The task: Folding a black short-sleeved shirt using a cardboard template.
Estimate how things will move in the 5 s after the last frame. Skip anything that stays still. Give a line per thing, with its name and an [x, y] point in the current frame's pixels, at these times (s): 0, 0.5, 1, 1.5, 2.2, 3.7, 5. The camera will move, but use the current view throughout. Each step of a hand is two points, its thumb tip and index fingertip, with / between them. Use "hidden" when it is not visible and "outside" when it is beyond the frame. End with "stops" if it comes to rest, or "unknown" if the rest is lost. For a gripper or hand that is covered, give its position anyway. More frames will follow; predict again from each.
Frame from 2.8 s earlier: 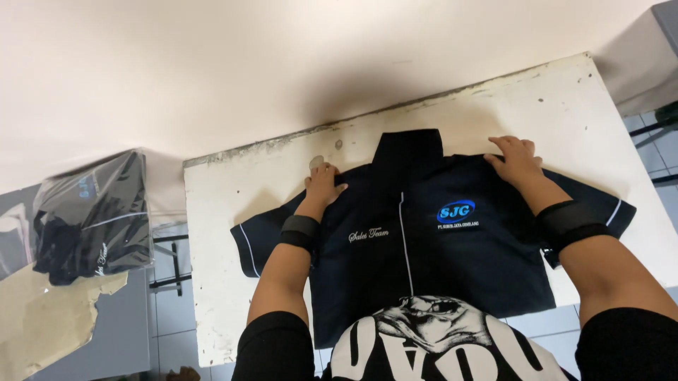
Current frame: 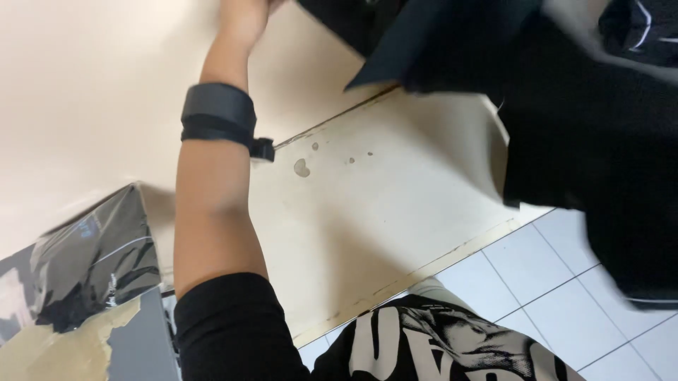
black short-sleeved shirt: [572, 116] [428, 178] [401, 199] [389, 198] [385, 199] [406, 193] [411, 199]
left hand: [267, 12]/[269, 11] [327, 207]/[324, 191] [298, 244]/[297, 220] [284, 237]/[286, 224] [283, 237]/[287, 223] [288, 233]/[291, 220] [302, 250]/[300, 226]
right hand: [576, 229]/[538, 201] [362, 264]/[346, 253] [502, 193]/[498, 181] [505, 212]/[503, 205] [533, 194]/[547, 189] [579, 208]/[585, 196] [451, 93]/[461, 81]

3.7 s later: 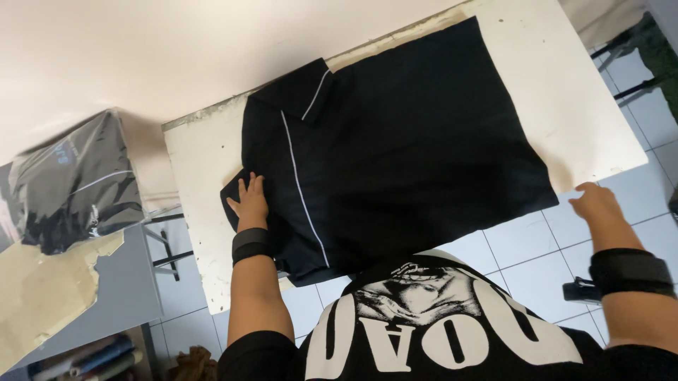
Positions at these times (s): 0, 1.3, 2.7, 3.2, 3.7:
black short-sleeved shirt: [392, 153] [395, 159] [398, 146] [399, 162] [367, 162]
left hand: [255, 192]/[259, 177] [270, 216]/[268, 189] [281, 206]/[264, 178] [284, 236]/[259, 185] [286, 345]/[259, 332]
right hand: [568, 198]/[578, 186] [467, 39]/[482, 24] [395, 129]/[397, 94] [483, 182]/[479, 125] [467, 164]/[466, 117]

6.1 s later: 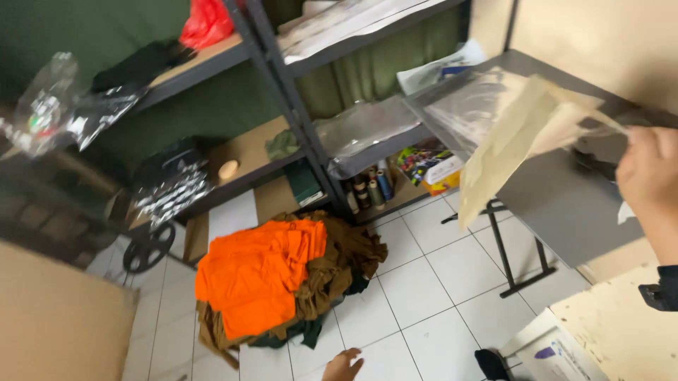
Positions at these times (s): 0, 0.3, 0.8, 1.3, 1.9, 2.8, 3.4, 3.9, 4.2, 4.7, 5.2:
brown cardboard template: [519, 138] [606, 286] outside outside outside outside outside outside outside outside outside
left hand: [362, 360]/[359, 353] [460, 328]/[455, 289] [601, 326]/outside [625, 296]/[614, 289] [597, 345]/[607, 299] outside [638, 324]/outside outside [654, 366]/outside [652, 345]/outside [638, 341]/outside
right hand: [636, 151]/[631, 144] outside outside outside outside outside outside outside outside outside outside

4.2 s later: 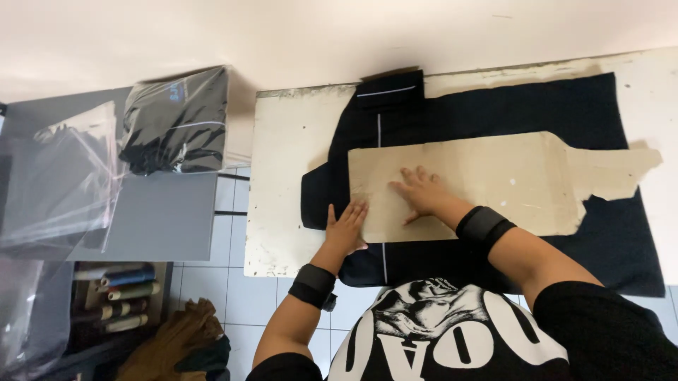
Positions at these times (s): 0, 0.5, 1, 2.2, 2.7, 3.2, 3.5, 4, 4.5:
black short-sleeved shirt: [477, 185] [477, 185] [477, 185] [455, 198] [455, 188] [472, 184] [473, 188] [463, 172] [455, 150]
brown cardboard template: [477, 187] [472, 195] [465, 196] [463, 150] stops
left hand: [365, 250]/[365, 206] [353, 241]/[355, 213] [348, 247]/[347, 215] [345, 286]/[314, 279] [377, 331]/[365, 317] [385, 335]/[373, 325] [383, 358]/[372, 331] [330, 260]/[346, 243] [326, 104]/[311, 94]
right hand: [408, 228]/[391, 183] [542, 222]/[557, 193] [532, 218]/[544, 190] [600, 269]/[621, 252] [607, 278]/[626, 265] [641, 260]/[650, 258] [651, 261]/[668, 252] [653, 199]/[641, 200] [589, 157]/[582, 160]

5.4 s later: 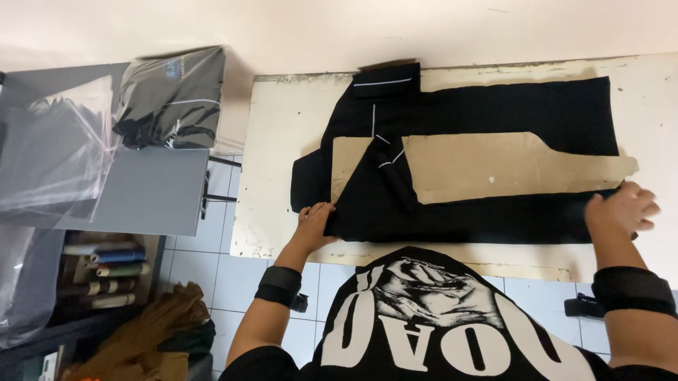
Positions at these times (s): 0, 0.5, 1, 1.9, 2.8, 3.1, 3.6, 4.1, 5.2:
black short-sleeved shirt: [466, 169] [467, 161] [448, 158] [450, 171] [455, 171] [451, 168] [449, 166] [449, 166] [438, 165]
left hand: [338, 242]/[334, 207] [349, 233]/[335, 197] [335, 220]/[321, 195] [328, 198]/[320, 192] [328, 192]/[321, 187] [327, 191]/[321, 187] [351, 222]/[341, 194] [353, 229]/[343, 199] [374, 222]/[378, 202]
right hand: [598, 199]/[627, 192] [383, 166]/[377, 148] [434, 155]/[441, 132] [577, 202]/[579, 196] [547, 217]/[569, 190] [577, 216]/[628, 196] [515, 173]/[534, 147] [394, 173]/[382, 155] [369, 163]/[363, 156]

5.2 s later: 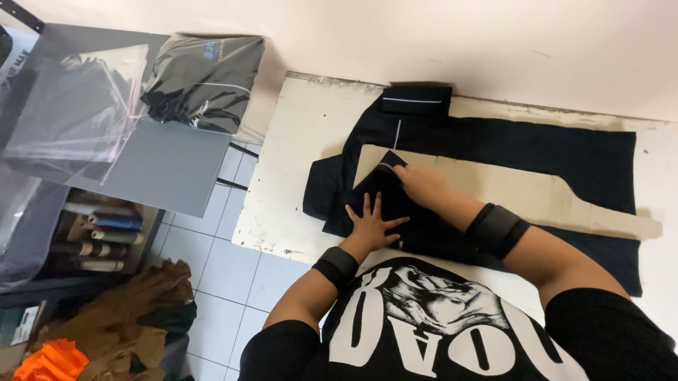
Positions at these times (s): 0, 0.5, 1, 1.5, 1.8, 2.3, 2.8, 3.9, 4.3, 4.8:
black short-sleeved shirt: [477, 196] [498, 192] [493, 196] [515, 195] [515, 195] [514, 184] [511, 204] [520, 250] [513, 245] [511, 239]
left hand: [399, 238]/[406, 219] [379, 217]/[375, 216] [389, 212]/[400, 173] [391, 177]/[392, 143] [391, 129]/[390, 121] [398, 124]/[411, 99] [391, 115]/[411, 97] [382, 273]/[392, 270] [384, 277]/[396, 273] [380, 273]/[392, 270]
right hand: [407, 180]/[402, 172] [412, 228]/[403, 199] [421, 243]/[413, 216] [498, 228]/[494, 202] [576, 212]/[577, 187] [599, 158]/[586, 133] [609, 175]/[597, 170] [615, 280]/[606, 267] [619, 280]/[627, 269] [589, 262]/[596, 246]

